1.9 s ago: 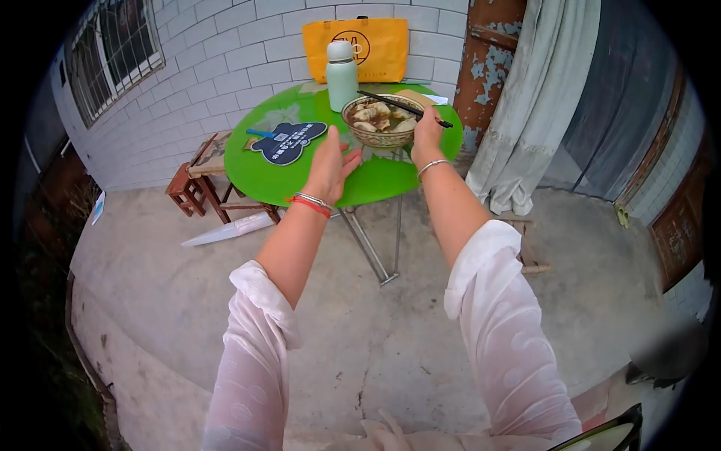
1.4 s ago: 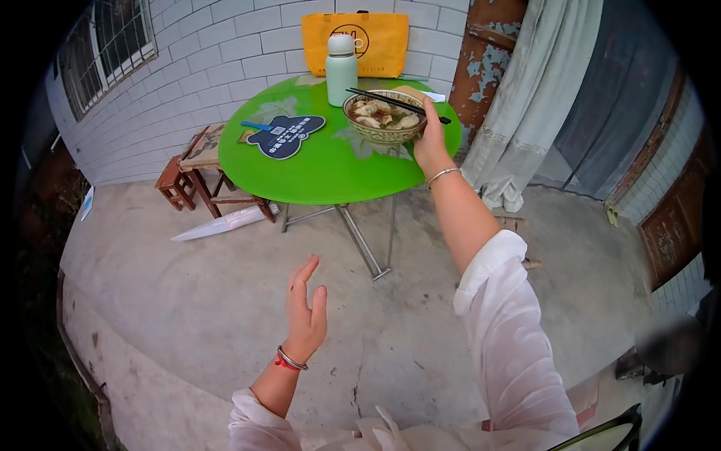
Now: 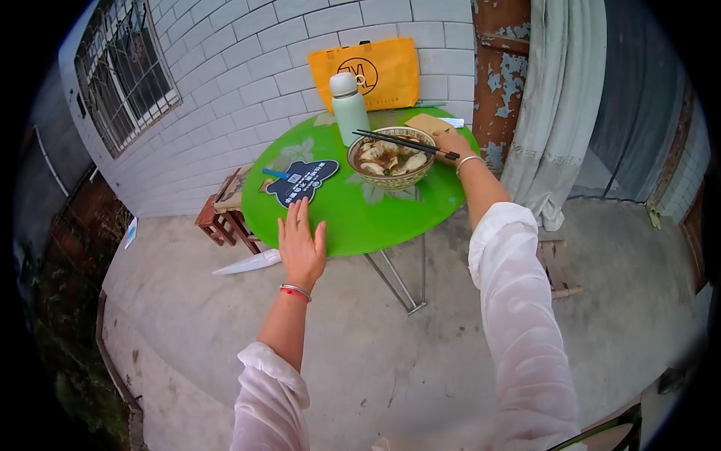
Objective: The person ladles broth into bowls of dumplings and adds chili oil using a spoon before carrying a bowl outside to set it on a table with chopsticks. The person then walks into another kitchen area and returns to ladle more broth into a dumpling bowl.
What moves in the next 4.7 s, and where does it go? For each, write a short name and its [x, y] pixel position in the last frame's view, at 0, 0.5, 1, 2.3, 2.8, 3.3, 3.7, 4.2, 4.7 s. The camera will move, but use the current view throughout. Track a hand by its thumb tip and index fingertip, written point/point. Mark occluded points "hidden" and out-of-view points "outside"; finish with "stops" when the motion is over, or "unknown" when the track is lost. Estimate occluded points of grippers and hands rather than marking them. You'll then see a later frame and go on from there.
brown cardboard piece: [427, 124] [427, 126] [424, 131] [442, 169] [383, 214] [376, 218] [379, 218] [386, 217] [386, 217]
left hand: [321, 222]/[304, 199] [320, 228]/[304, 204] [317, 230]/[303, 207] [313, 232]/[299, 214] [312, 232]/[296, 215] [312, 231]/[295, 213] [312, 231]/[295, 214] [318, 234]/[298, 213] [357, 202]/[330, 163]
right hand: [429, 150]/[430, 141] [426, 155]/[426, 144] [432, 155]/[431, 152] [461, 189]/[465, 186] [422, 234]/[419, 227] [397, 235]/[397, 226] [392, 255]/[391, 235] [423, 211]/[438, 192] [409, 187]/[419, 143]

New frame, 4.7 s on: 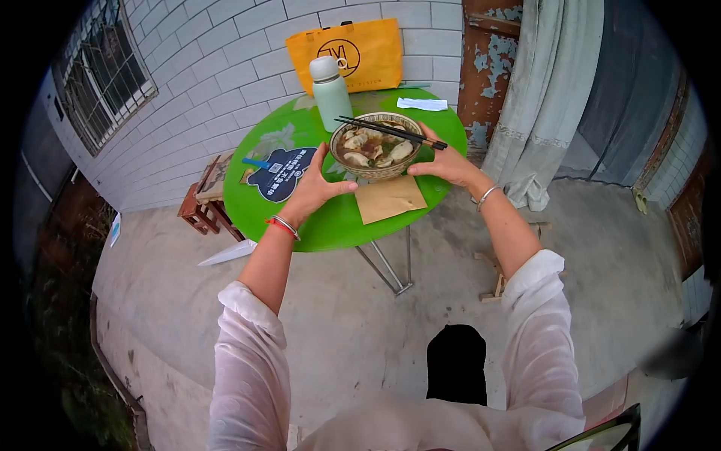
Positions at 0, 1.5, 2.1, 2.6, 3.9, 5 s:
patterned bowl of dumplings: [376, 147] [377, 163] [375, 163] [374, 161] [369, 171] [369, 171]
pair of black chopsticks: [391, 131] [395, 147] [391, 147] [384, 148] stops
left hand: [355, 187]/[323, 145] [358, 197]/[333, 143] [360, 201]/[335, 146] [334, 219]/[293, 181] outside/[349, 446] outside
right hand: [409, 170]/[417, 123] [410, 187]/[406, 128] [405, 190]/[407, 136] [424, 188]/[426, 143] outside outside

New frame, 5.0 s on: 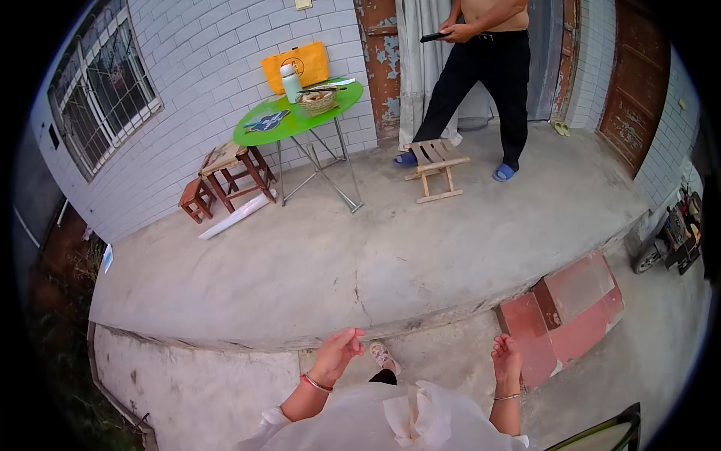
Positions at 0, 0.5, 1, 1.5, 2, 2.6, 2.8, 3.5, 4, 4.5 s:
left hand: [349, 329]/[361, 334] [358, 354]/[363, 364] [280, 369]/[289, 359] [294, 366]/[305, 358] [391, 394]/[404, 386] [510, 433]/[516, 427] [544, 438]/[546, 437] [664, 382]/[663, 389] unknown
right hand: [508, 337]/[502, 336] [501, 387]/[495, 385] [403, 392]/[397, 389] [403, 395]/[396, 392] [494, 430]/[489, 427] outside outside unknown

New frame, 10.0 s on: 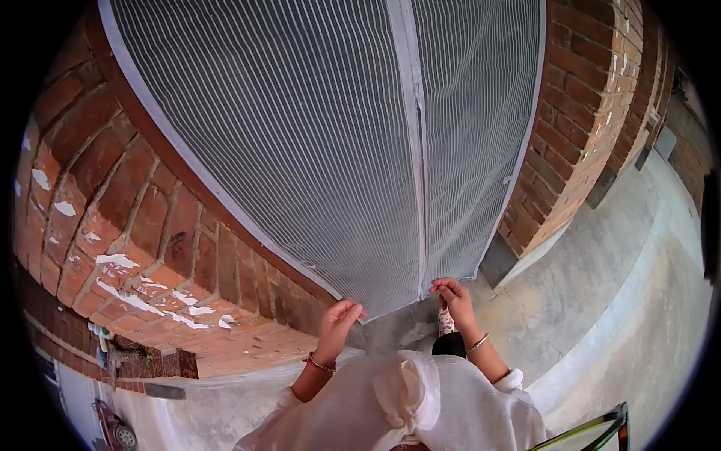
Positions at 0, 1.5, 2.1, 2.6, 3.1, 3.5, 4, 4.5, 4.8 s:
left hand: [359, 308]/[364, 313] [267, 122]/[266, 120] [245, 115]/[246, 115] [212, 139]/[212, 139] [197, 135]/[198, 135] [196, 133]/[198, 133] [194, 126]/[196, 126] [206, 115]/[207, 114] [218, 101]/[219, 101]
right hand: [441, 287]/[433, 284] [349, 124]/[349, 127] [297, 118]/[297, 119] [245, 127]/[246, 128] [230, 128]/[230, 130] [215, 123]/[215, 125] [217, 118]/[218, 119] [229, 110]/[229, 111] [237, 99]/[237, 100]

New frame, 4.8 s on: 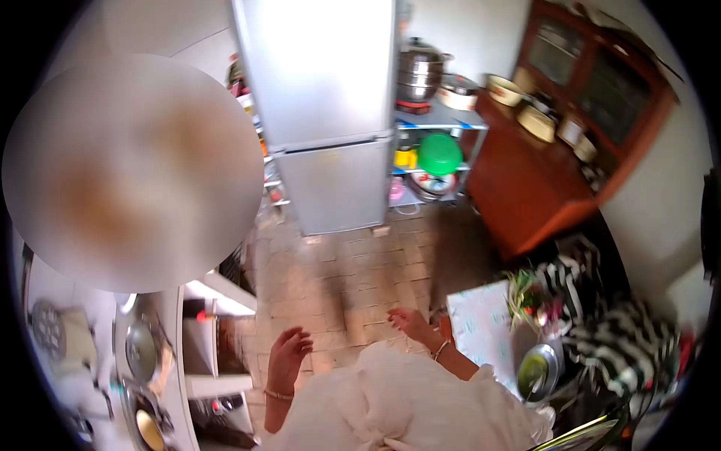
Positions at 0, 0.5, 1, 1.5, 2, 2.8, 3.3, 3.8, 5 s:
yellow square plastic basket: [537, 123] [537, 123] [537, 123] [537, 123] [537, 123] hidden hidden hidden [188, 230]
left hand: [294, 338]/[298, 331] [310, 249]/[314, 246] [309, 181]/[310, 180] [344, 184]/[344, 182] [406, 151]/[404, 152] [412, 138]/[410, 142] [387, 155]/[386, 160] [311, 199]/[314, 197] [168, 240]/[171, 241]
right hand: [393, 317]/[388, 315] [406, 255]/[402, 254] [407, 172]/[405, 175] [487, 151]/[483, 150] [541, 133]/[538, 135] [503, 119]/[504, 124] [441, 119]/[443, 125] [359, 139]/[362, 144] [195, 197]/[194, 199]

